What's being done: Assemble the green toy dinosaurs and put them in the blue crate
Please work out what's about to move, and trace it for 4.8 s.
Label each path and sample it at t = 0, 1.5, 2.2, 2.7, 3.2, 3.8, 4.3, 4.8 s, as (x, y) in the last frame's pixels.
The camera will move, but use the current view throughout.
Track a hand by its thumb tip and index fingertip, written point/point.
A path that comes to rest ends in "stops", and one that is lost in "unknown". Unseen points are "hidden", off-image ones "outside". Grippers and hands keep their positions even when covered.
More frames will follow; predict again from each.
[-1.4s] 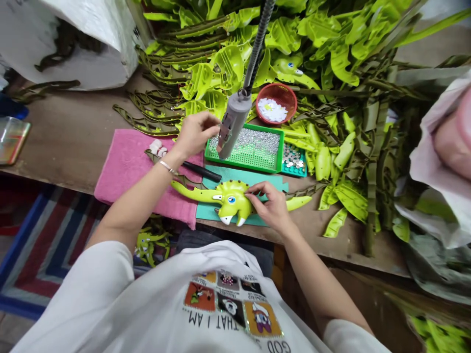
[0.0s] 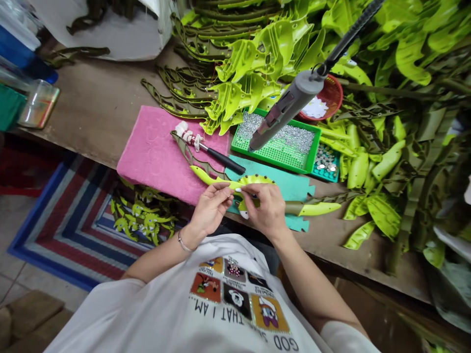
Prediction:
green toy dinosaur: (252, 188) (256, 196) (255, 192) (252, 187) (259, 189) (249, 190) (256, 197) (254, 198)
left hand: (234, 189)/(227, 186) (242, 207)/(236, 202) (237, 202)/(232, 198) (230, 192)/(226, 190) (196, 167)/(184, 164) (201, 169)/(197, 165) (186, 168)/(179, 157) (227, 186)/(209, 178)
right hand: (246, 193)/(244, 192) (253, 214)/(252, 215) (241, 208)/(246, 203) (233, 197)/(239, 192) (229, 185)/(226, 187) (244, 184)/(245, 174) (279, 188)/(279, 183) (276, 169)/(294, 146)

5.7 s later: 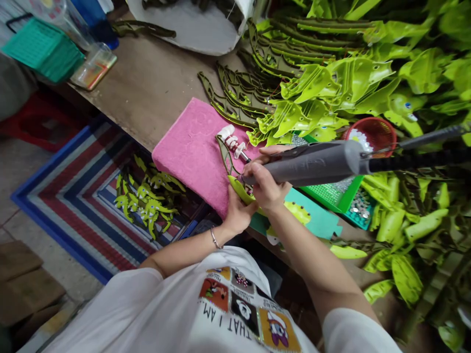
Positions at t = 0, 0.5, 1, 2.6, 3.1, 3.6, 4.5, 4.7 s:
green toy dinosaur: (283, 213) (284, 212) (272, 215) (281, 217) (295, 223) (294, 222) (290, 217) (292, 216)
gray electric screwdriver: (309, 164) (318, 169) (327, 175) (373, 244) outside (428, 250) (385, 281) (376, 288)
left hand: (268, 201)/(244, 184) (266, 201)/(245, 185) (265, 201)/(246, 185) (267, 198)/(246, 183) (270, 197)/(247, 178) (269, 197)/(247, 178) (282, 239)/(278, 228) (280, 235)/(279, 229)

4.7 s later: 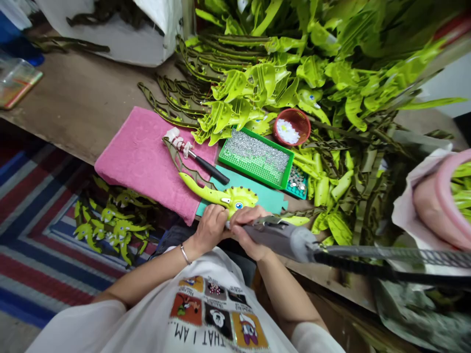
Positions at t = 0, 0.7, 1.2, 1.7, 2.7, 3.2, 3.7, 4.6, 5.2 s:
green toy dinosaur: (239, 201) (240, 204) (229, 199) (231, 198) (223, 195) (205, 187) (205, 191) (201, 188) (195, 185)
gray electric screwdriver: (276, 237) (326, 155) (317, 154) (351, 208) (358, 204) (323, 158) (351, 167) (323, 199) (326, 160)
left hand: (231, 221)/(231, 216) (235, 232)/(239, 189) (225, 221)/(228, 182) (241, 217)/(242, 182) (227, 214)/(231, 179) (238, 221)/(236, 188) (245, 215)/(239, 194) (240, 212)/(235, 196) (237, 207)/(231, 188)
right hand: (232, 229)/(240, 225) (294, 149)/(298, 153) (288, 149)/(293, 148) (290, 194)/(303, 183) (291, 194)/(300, 179) (291, 152)/(295, 156) (302, 159)/(307, 157) (270, 195)/(276, 184) (294, 155)/(302, 152)

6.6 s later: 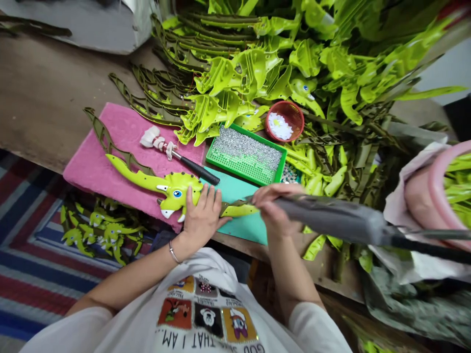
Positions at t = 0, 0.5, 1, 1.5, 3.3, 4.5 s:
green toy dinosaur: (180, 192) (179, 192) (180, 192) (180, 192) (103, 236) (129, 226)
gray electric screwdriver: (324, 216) (324, 167) (336, 167) (334, 229) (265, 148) (265, 148)
cloth-wrapped hammer with black handle: (179, 157) (179, 157) (179, 157) (179, 157) (179, 157) (137, 175)
left hand: (228, 212)/(221, 191) (229, 211)/(221, 190) (231, 212)/(249, 203) (232, 212)/(246, 204) (89, 247)/(58, 225) (122, 247)/(107, 223)
right hand: (265, 201)/(274, 186) (290, 158)/(297, 155) (296, 157)/(301, 155) (279, 212)/(290, 206) (209, 185)/(212, 171) (151, 180)/(150, 160)

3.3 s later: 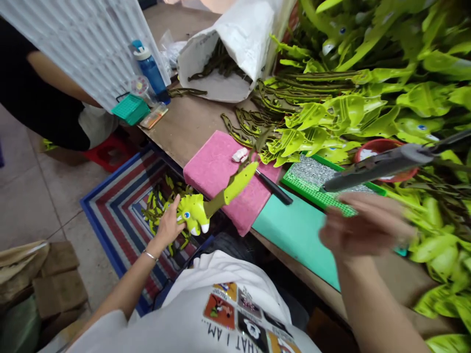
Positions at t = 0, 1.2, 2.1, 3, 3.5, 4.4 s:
green toy dinosaur: (193, 213) (207, 213) (205, 213) (195, 208) (220, 168) (256, 169)
cloth-wrapped hammer with black handle: (261, 176) (252, 173) (237, 187) (259, 164) (268, 178) (268, 178)
left hand: (182, 217)/(178, 194) (198, 227)/(195, 205) (194, 229)/(194, 204) (197, 221)/(190, 199) (225, 183)/(222, 167) (248, 177)/(263, 178)
right hand: (298, 195)/(305, 184) (249, 180)/(247, 167) (245, 200)/(236, 179) (266, 177)/(262, 161) (346, 209)/(327, 205) unknown

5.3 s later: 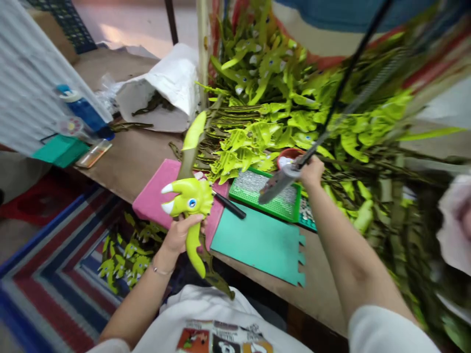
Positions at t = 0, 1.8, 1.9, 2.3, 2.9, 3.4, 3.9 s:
green toy dinosaur: (191, 199) (194, 219) (191, 219) (166, 226) (135, 235) (127, 248) hidden
left hand: (204, 217)/(204, 217) (209, 234)/(204, 233) (209, 234)/(204, 233) unknown
right hand: (297, 157)/(300, 158) (190, 237)/(193, 241) (188, 239)/(191, 244) (174, 247)/(177, 249) (221, 206)/(219, 198) (220, 219)/(219, 215) (241, 235)/(237, 231)

